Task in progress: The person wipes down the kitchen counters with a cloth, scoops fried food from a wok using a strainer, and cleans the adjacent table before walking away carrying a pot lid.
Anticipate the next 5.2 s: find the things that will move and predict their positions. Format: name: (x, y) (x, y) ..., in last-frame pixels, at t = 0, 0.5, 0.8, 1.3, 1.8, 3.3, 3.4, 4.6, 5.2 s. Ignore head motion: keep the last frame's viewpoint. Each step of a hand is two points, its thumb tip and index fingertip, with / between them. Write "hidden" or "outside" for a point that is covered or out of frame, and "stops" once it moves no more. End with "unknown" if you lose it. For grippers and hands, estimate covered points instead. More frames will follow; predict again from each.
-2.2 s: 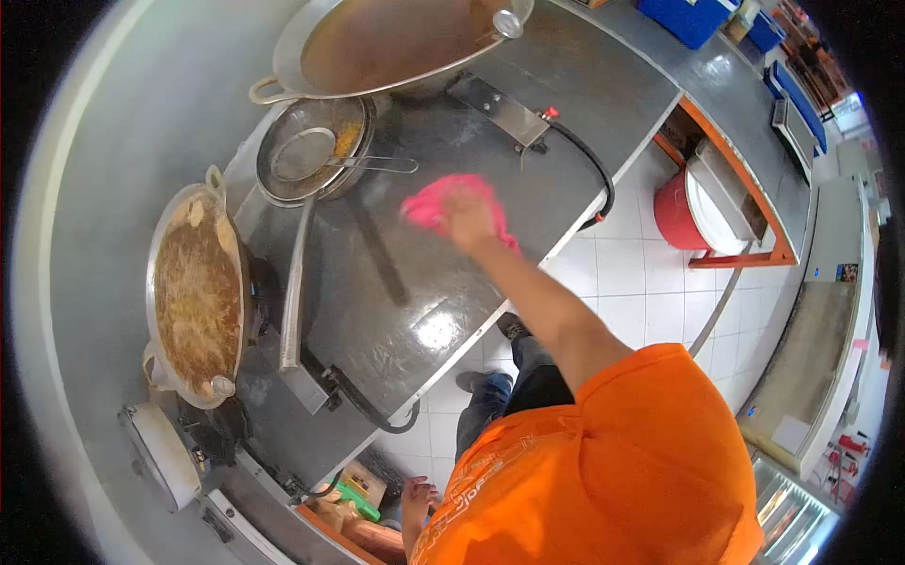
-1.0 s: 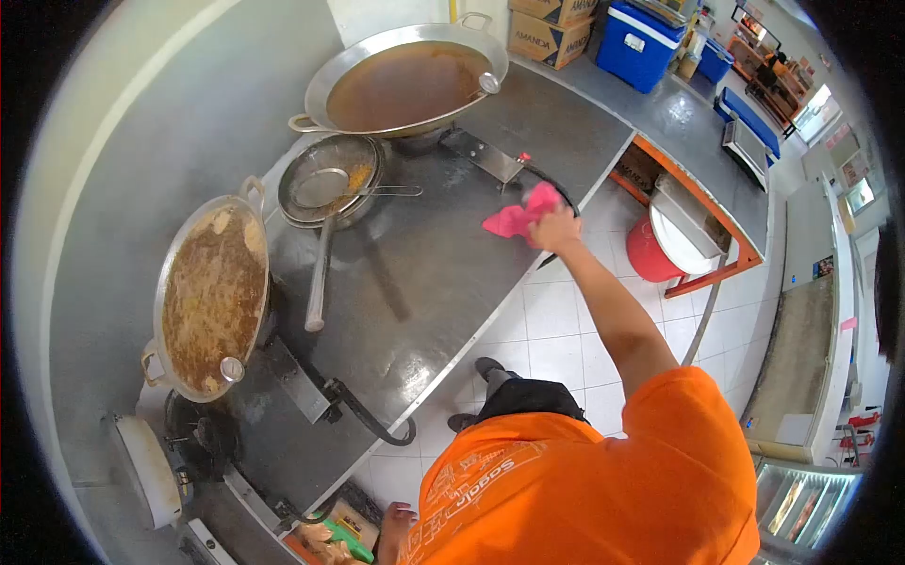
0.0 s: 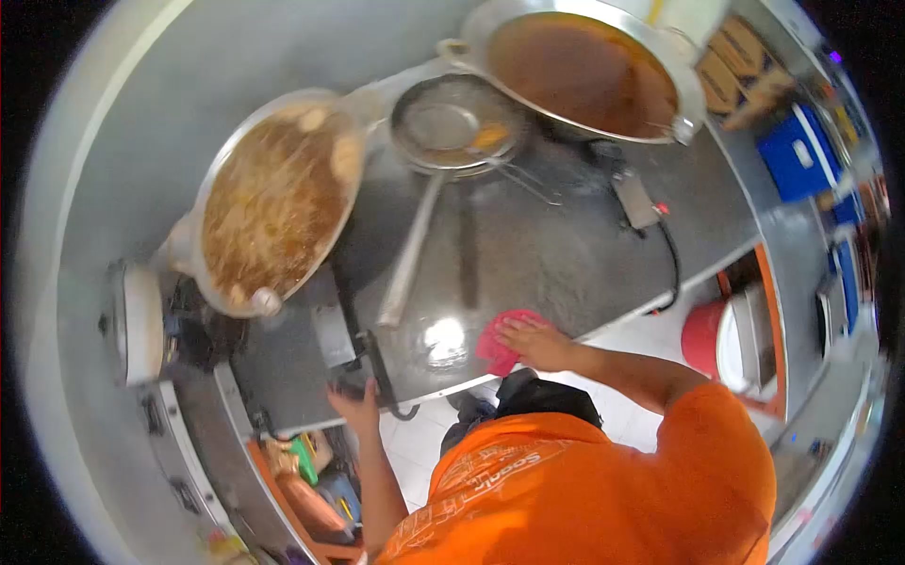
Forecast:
pink cloth: (509, 339) (433, 214) (386, 226) (325, 308) (555, 383) (451, 395) (474, 384) (447, 387) (338, 419)
left hand: (373, 384)/(330, 383) (348, 352)/(320, 358) (316, 353)/(293, 354) (289, 349)/(264, 343) (307, 361)/(282, 357) (422, 477)/(411, 467) (426, 474)/(415, 463) (414, 513)/(409, 505) (386, 549)/(382, 545)
right hand: (518, 356)/(503, 328) (421, 222)/(442, 195) (374, 235)/(387, 211) (329, 321)/(318, 310) (560, 383)/(555, 387) (467, 415)/(458, 407) (483, 406)/(475, 397) (440, 408)/(441, 393) (334, 442)/(332, 424)

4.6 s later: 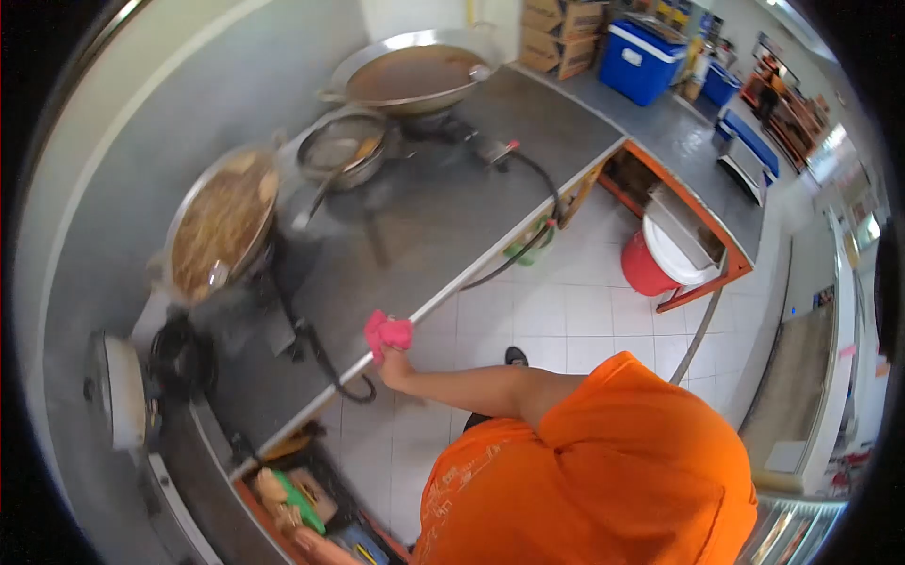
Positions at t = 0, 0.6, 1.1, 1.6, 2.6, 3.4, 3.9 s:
pink cloth: (386, 333) (296, 388) (252, 388) (212, 295) (210, 333) (238, 386) (331, 414)
black cast-iron gas burner: (184, 360) (184, 360) (184, 360) (186, 361) (202, 427) (189, 395) (181, 349)
left hand: (417, 506)/(410, 500) (405, 560)/(399, 558) (279, 489)/(257, 492) (236, 446)/(216, 451) (269, 522)/(248, 523) (244, 488)/(230, 491) (229, 445)/(213, 452)
right hand: (386, 355)/(383, 342) (299, 416)/(295, 400) (256, 404)/(248, 390) (211, 310)/(213, 292) (210, 349)/(207, 332) (243, 407)/(236, 398) (344, 413)/(338, 410)

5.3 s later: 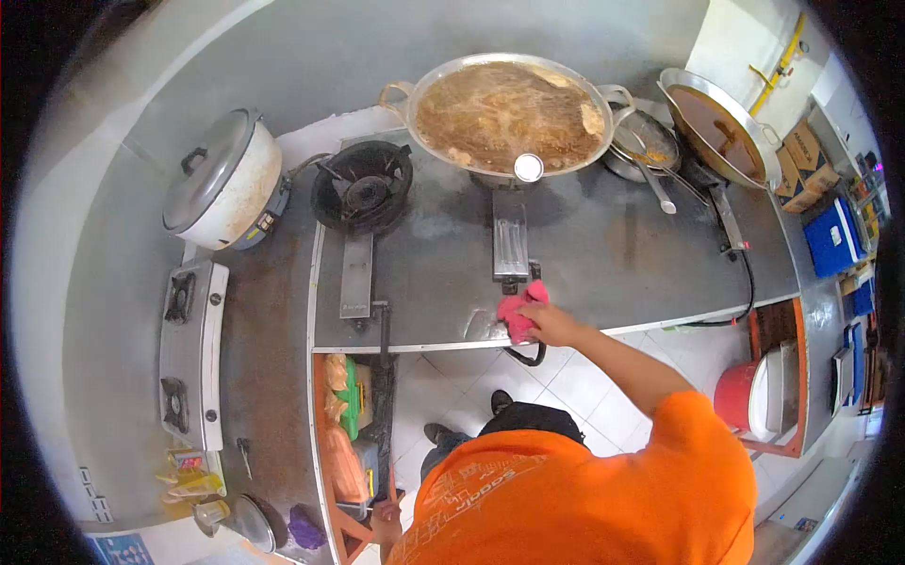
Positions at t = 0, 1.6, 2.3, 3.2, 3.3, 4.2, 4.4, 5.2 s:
pink cloth: (522, 312) (643, 292) stops
small wire-handled skimmer: (628, 141) (628, 141) (628, 141) (572, 81) (587, 110) (494, 136) (483, 131) (500, 112)
left hand: (398, 508)/(395, 504) (517, 289)/(509, 291) (535, 273)/(517, 276) (529, 288)/(529, 293) (523, 312)/(510, 317) (492, 494)/(473, 488) (492, 490)/(473, 484) (488, 481)/(472, 476)
right hand: (525, 337)/(515, 317) (663, 266)/(666, 256) (677, 179)/(677, 182) (641, 127)/(640, 128) (631, 121)/(629, 126) (565, 143)/(551, 137) (556, 142)/(547, 136) (626, 116)/(610, 108)

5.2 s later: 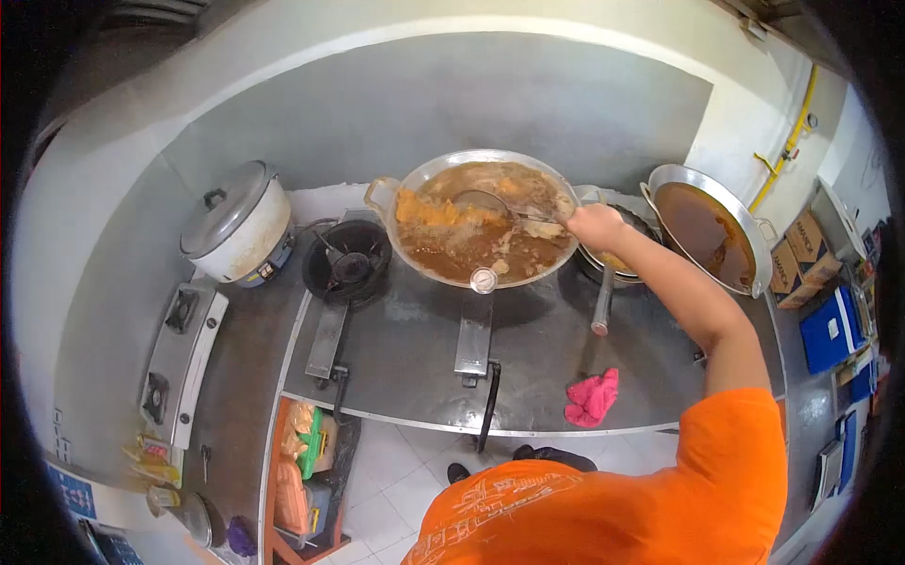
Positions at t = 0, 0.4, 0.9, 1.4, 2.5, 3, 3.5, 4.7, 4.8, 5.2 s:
large long-handled mesh strainer: (618, 247) (618, 247) (618, 247) (618, 247) (620, 261) (616, 263) (607, 256) (597, 170) (589, 169) (540, 152)
small wire-handled skimmer: (479, 210) (522, 206) (537, 213) (646, 168) (649, 286) (665, 270) (640, 293) stops
left hand: (410, 544)/(397, 535) (409, 539)/(398, 532) (419, 488)/(413, 480) (610, 289)/(624, 309) (601, 417)/(591, 404) (592, 428)/(585, 407) (591, 434)/(586, 409) (644, 397)/(640, 396) (615, 419)/(608, 420) (435, 506)/(428, 509)
right hand: (581, 229)/(568, 219) (634, 237)/(621, 224) (630, 273)/(634, 260) (699, 251)/(697, 242) (725, 341)/(717, 319) (717, 346)/(712, 325) (713, 350)/(707, 327) (633, 352)/(624, 361) (640, 337)/(635, 345) (629, 263)/(638, 259)

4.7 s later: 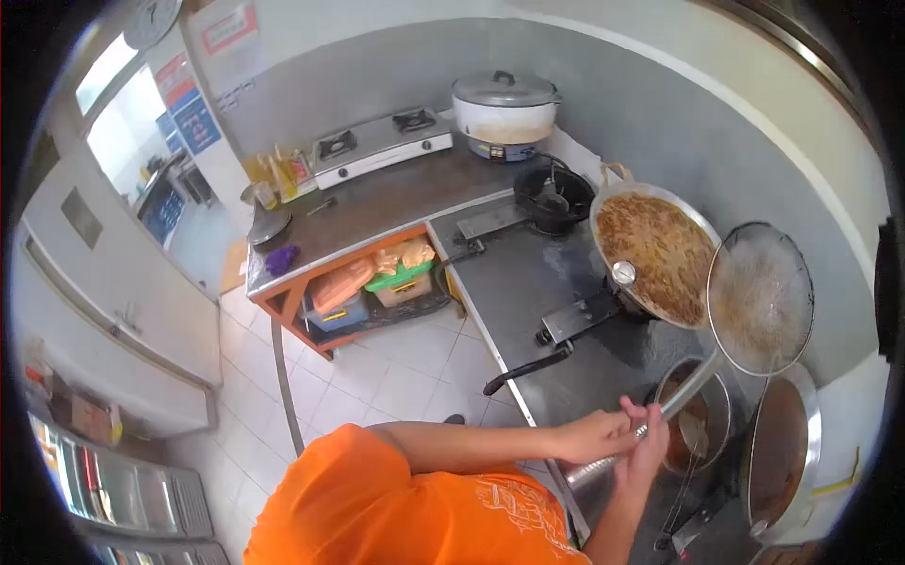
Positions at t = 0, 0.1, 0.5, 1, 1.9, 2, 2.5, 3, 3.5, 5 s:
large long-handled mesh strainer: (759, 298) (756, 295) (737, 256) (708, 277) (666, 268) (668, 268) (692, 272) (705, 246) (699, 283) (661, 250)
left hand: (628, 441)/(626, 441) (594, 433)/(588, 433) (420, 374)/(413, 371) (369, 378)/(365, 373) (374, 400)/(368, 397) (377, 397)/(371, 394) (370, 404)/(365, 401) (372, 416)/(366, 411) (379, 399)/(368, 387) (360, 414)/(343, 399)
right hand: (657, 408)/(645, 410) (672, 407)/(663, 411) (717, 363)/(725, 369) (690, 323)/(689, 333) (681, 294)/(673, 308) (688, 298)/(681, 309) (713, 320)/(715, 330) (726, 312)/(734, 316) (714, 323)/(717, 336) (666, 284)/(657, 290)

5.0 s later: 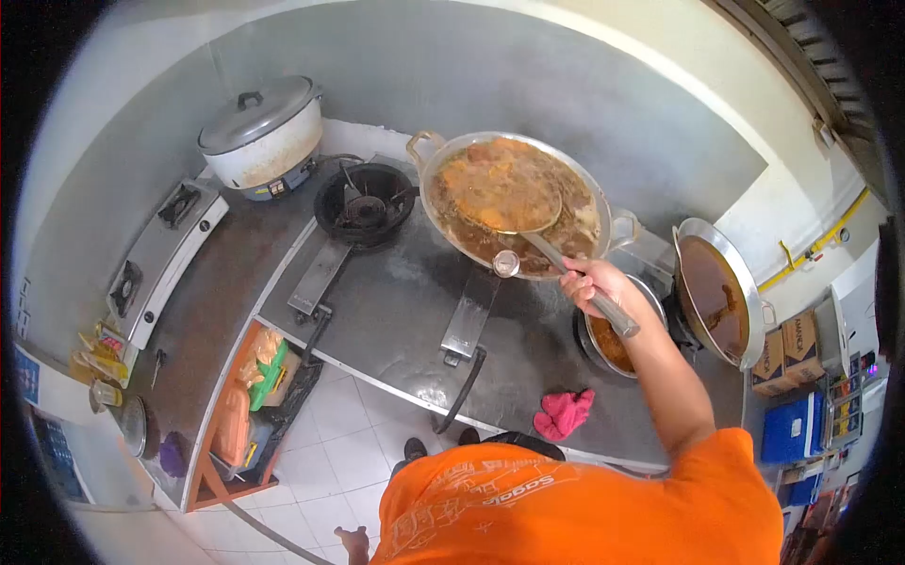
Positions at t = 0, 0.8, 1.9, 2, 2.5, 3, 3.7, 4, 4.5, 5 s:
large long-handled mesh strainer: (509, 198) (530, 202) (529, 199) (526, 198) (527, 201) (522, 185) (527, 189) (533, 190) (558, 200) (555, 209)
batch of golden fried food: (501, 189) (524, 193) (524, 193) (521, 192) (520, 193) (517, 179) (524, 186) (527, 187) (543, 195) (536, 200)
left hand: (361, 529)/(336, 529) (368, 525)/(340, 529) (364, 530)/(339, 528) (366, 530)/(341, 528) (368, 529)/(345, 528) (366, 527)/(345, 525) (362, 519)/(342, 515) (339, 474)/(328, 468) (477, 282)/(475, 261) (398, 375)/(386, 356)
right hand: (567, 258)/(560, 269) (567, 255)/(568, 264) (544, 255)/(537, 262) (541, 254)/(535, 261) (548, 257)/(555, 266) (539, 242)/(530, 247) (545, 252)/(536, 257) (544, 247)/(537, 252) (549, 243)/(553, 245) (531, 221)/(534, 220)

